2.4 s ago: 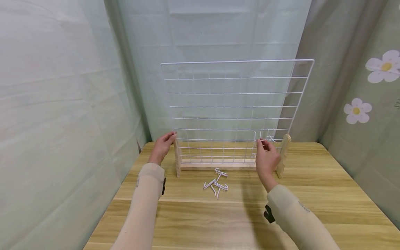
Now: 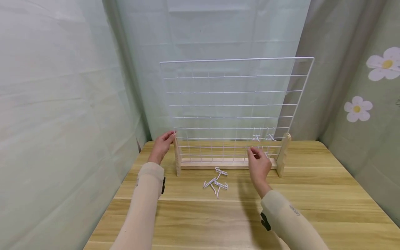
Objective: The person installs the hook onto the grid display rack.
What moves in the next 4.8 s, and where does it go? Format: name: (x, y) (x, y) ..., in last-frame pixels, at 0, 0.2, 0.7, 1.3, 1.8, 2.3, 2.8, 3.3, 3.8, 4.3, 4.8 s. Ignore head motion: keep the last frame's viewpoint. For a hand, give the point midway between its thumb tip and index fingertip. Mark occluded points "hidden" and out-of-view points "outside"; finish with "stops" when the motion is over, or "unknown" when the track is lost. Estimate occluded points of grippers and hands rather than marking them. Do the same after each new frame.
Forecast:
left hand: (168, 133) (168, 132) (168, 132) (166, 135) (165, 150) (173, 158) (192, 174) (199, 182) (198, 180) (195, 174) (199, 180)
right hand: (243, 149) (240, 153) (239, 158) (268, 154) (287, 131) (281, 130) stops

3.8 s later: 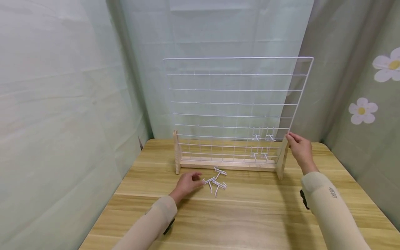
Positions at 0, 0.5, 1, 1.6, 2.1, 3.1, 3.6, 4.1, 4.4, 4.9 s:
white wire hook: (209, 182) (206, 178) (207, 177) (208, 177) (207, 177) (201, 169) (199, 165) (197, 160) (195, 154) (192, 148)
left hand: (196, 179) (193, 173) (197, 179) (200, 181) (198, 181) (193, 173) (191, 168) (189, 162) (188, 157) (185, 151)

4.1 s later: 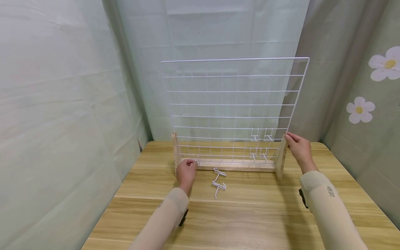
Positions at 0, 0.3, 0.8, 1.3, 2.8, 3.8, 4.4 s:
white wire hook: (196, 161) (194, 156) (191, 150) stops
left hand: (188, 163) (187, 158) (184, 152) (184, 152) (188, 167) (206, 187) (207, 189)

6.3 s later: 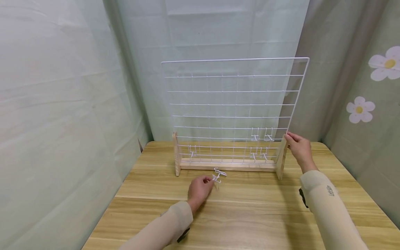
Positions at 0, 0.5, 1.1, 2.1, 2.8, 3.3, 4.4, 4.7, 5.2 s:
white wire hook: (216, 179) (212, 171) (207, 166) (207, 154) stops
left hand: (207, 182) (203, 175) (201, 169) (200, 157) (199, 154) (200, 156) (202, 168) (206, 171) (211, 175)

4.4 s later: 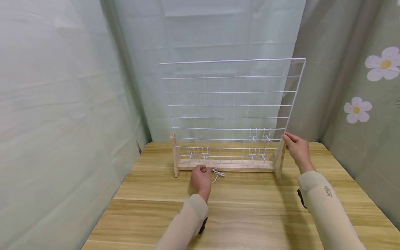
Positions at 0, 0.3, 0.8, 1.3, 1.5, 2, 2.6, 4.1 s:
white wire hook: (219, 174) (219, 174) (218, 174) (219, 175) (219, 176) (220, 177) (222, 174) (188, 133)
left hand: (201, 169) (205, 172) (209, 176) (211, 180) (211, 181) (212, 181) (214, 178) (180, 136)

